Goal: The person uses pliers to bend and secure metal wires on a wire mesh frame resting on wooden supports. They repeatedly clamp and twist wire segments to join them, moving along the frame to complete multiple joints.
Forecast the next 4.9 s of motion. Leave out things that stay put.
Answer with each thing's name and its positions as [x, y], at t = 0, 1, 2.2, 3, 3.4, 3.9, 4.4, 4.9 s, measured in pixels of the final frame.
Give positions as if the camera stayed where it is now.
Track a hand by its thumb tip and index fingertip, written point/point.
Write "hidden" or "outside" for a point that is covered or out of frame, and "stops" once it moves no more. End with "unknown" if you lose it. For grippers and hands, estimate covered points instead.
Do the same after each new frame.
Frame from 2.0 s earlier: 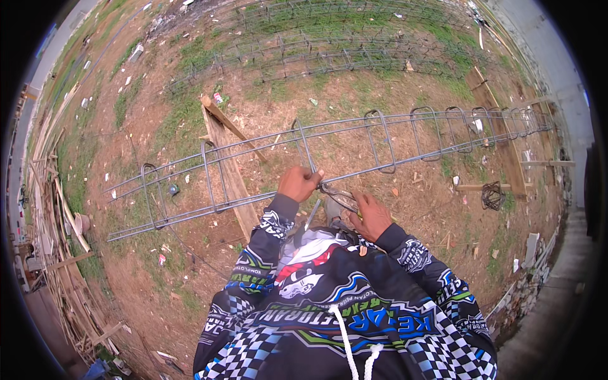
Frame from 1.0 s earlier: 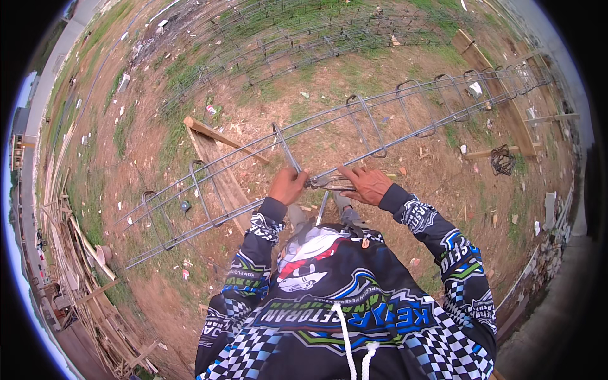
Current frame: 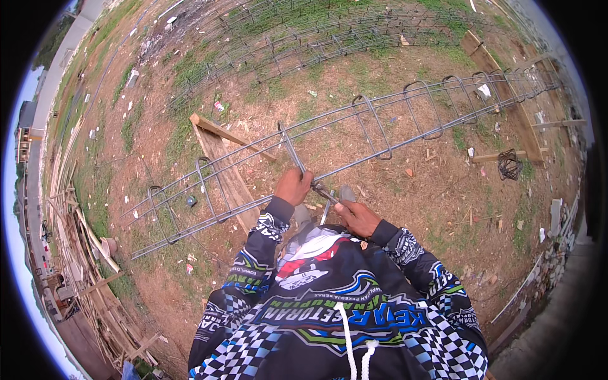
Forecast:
pliers with yellow-green handles: [328, 196] [340, 194] [341, 203] [361, 217] [366, 213] [366, 209] [363, 203] [304, 220]
left hand: [309, 171]/[301, 182] [308, 172]/[302, 181] [309, 172]/[303, 181] [353, 214]/[356, 206] [357, 216]/[361, 203] [363, 212]/[363, 200] [355, 211]/[345, 201] [300, 241]/[279, 237]
right hand: [336, 208]/[339, 210] [353, 208]/[360, 197] [354, 220]/[361, 202] [362, 228]/[372, 213] [366, 224]/[375, 209] [367, 220]/[371, 214] [374, 207]/[367, 199] [303, 233]/[292, 223]

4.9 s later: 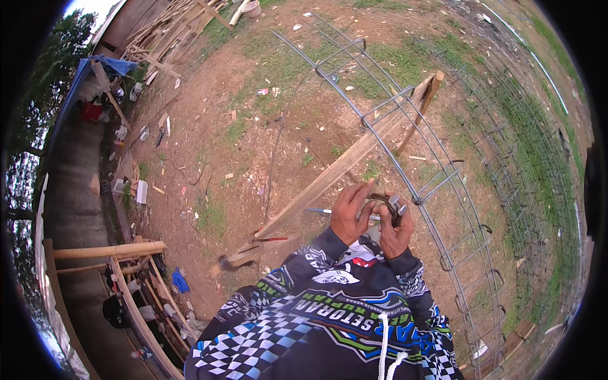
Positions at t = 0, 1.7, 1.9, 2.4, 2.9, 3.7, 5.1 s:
pliers with yellow-green handles: [388, 204] [322, 180] stops
left hand: [371, 206]/[373, 185] [236, 260]/[228, 255] [235, 258]/[228, 253] [234, 257]/[227, 251] [232, 256]/[228, 253] [238, 258]/[229, 248] [359, 168]/[375, 167]
right hand: [382, 208]/[387, 195] [243, 248]/[245, 249] [239, 245]/[243, 250] [238, 250]/[241, 250] [241, 247]/[241, 249] [233, 237]/[238, 245] [375, 298]/[368, 302]

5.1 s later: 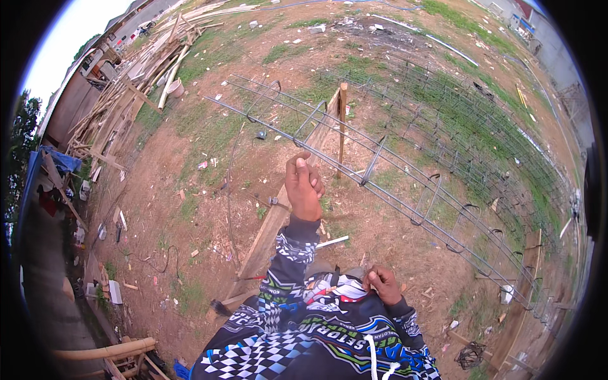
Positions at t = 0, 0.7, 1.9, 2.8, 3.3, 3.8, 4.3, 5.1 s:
short piece of thin tie wire: hidden [396, 269] [385, 260] [442, 287] [435, 274] [435, 272] [438, 250] [441, 246]
left hand: [298, 159]/[311, 156] [338, 130]/[349, 133] [393, 111]/[394, 129] [460, 251]/[453, 238] [456, 243]/[441, 246] [451, 249]/[444, 241] [451, 246]/[446, 225] [458, 227]/[442, 238]
right hand: [370, 273]/[367, 282] [409, 271]/[404, 272] [392, 272]/[389, 264] [444, 291]/[440, 286] [438, 275]/[431, 275] [435, 273]/[429, 274] [438, 253]/[435, 248] [439, 251]/[437, 246]

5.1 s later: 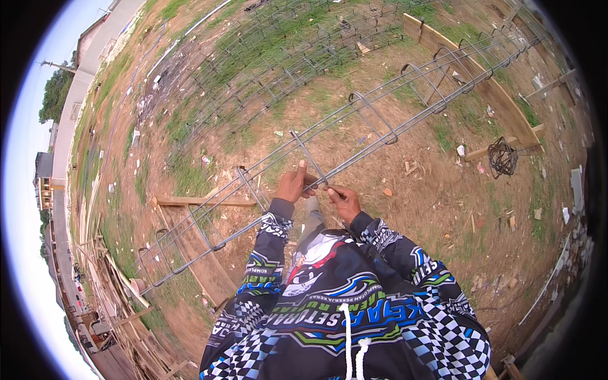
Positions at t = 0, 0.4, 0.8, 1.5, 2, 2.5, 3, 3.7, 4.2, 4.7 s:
short piece of thin tie wire: [322, 187] [326, 185] [324, 182] [323, 181] [322, 181] [323, 167] [325, 170] [330, 183] stops
left hand: [307, 163]/[315, 181] [322, 170]/[323, 183] [319, 171]/[321, 183] [324, 174]/[320, 187] [321, 171]/[318, 185] [321, 170]/[319, 185] [322, 172]/[322, 185] [325, 173]/[326, 188] [331, 177]/[330, 187] [335, 181]/[330, 182]
right hand: [328, 190]/[323, 188] [331, 184]/[326, 191] [328, 182]/[326, 193] [325, 183]/[330, 198] [324, 187]/[332, 196] [329, 161]/[331, 158] [326, 163]/[334, 152] [339, 191]/[339, 189] [334, 191]/[334, 187] [340, 200]/[348, 203]

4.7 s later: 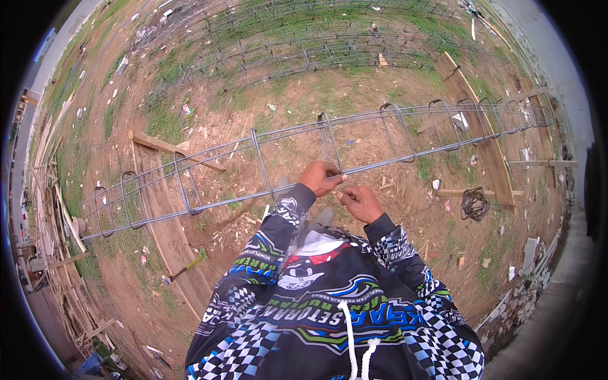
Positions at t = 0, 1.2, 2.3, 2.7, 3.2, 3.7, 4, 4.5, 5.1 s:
pliers with yellow-green handles: [183, 270] [154, 273] [376, 179] [373, 177] [381, 174] [375, 154] [391, 192] [378, 197] [395, 167]
short piece of thin tie wire: [342, 179] hidden [352, 167] [347, 175] [354, 175] stops
left hand: [346, 178]/[336, 176] [145, 273]/[135, 279] [343, 161]/[333, 174] [347, 160]/[341, 169] [352, 160]/[342, 174] [348, 152]/[341, 170] stops
right hand: [344, 198]/[349, 202] [485, 313]/[477, 325] [387, 203]/[373, 172] [397, 185]/[372, 165] [403, 179]/[390, 162] [389, 142]/[380, 130] [390, 202]/[397, 196] [383, 217]/[389, 203] [382, 165]/[400, 169]

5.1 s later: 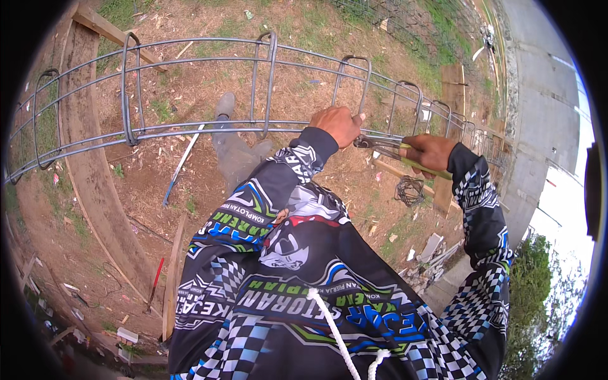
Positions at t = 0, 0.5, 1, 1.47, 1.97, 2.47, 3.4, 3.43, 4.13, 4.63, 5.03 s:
pliers with yellow-green handles: [394, 151] [374, 161] [368, 158] [377, 139] [361, 177] [345, 166] [345, 176] [345, 176] [343, 156] [351, 159] [348, 166]
short piece of thin tie wire: [358, 140] [351, 140] [348, 138] [350, 131] [342, 136] [338, 137] [332, 137] [332, 136] [338, 129] stops
left hand: [362, 118]/[340, 131] [353, 119]/[334, 131] [353, 119]/[333, 130] [355, 113]/[333, 124] [352, 116]/[330, 126] [348, 118]/[327, 128] [341, 118]/[320, 125] [341, 117]/[320, 124] [342, 113]/[324, 118] [318, 156]/[317, 150] [306, 156]/[298, 151]
right hand: [399, 151]/[407, 161] [387, 186]/[399, 162] [379, 185]/[380, 160] [392, 158]/[388, 127] [358, 186]/[360, 188] [344, 189]/[347, 183] [349, 177]/[338, 186] [345, 178]/[338, 185] [338, 176]/[341, 176] [344, 177]/[363, 166] [337, 179]/[335, 175]

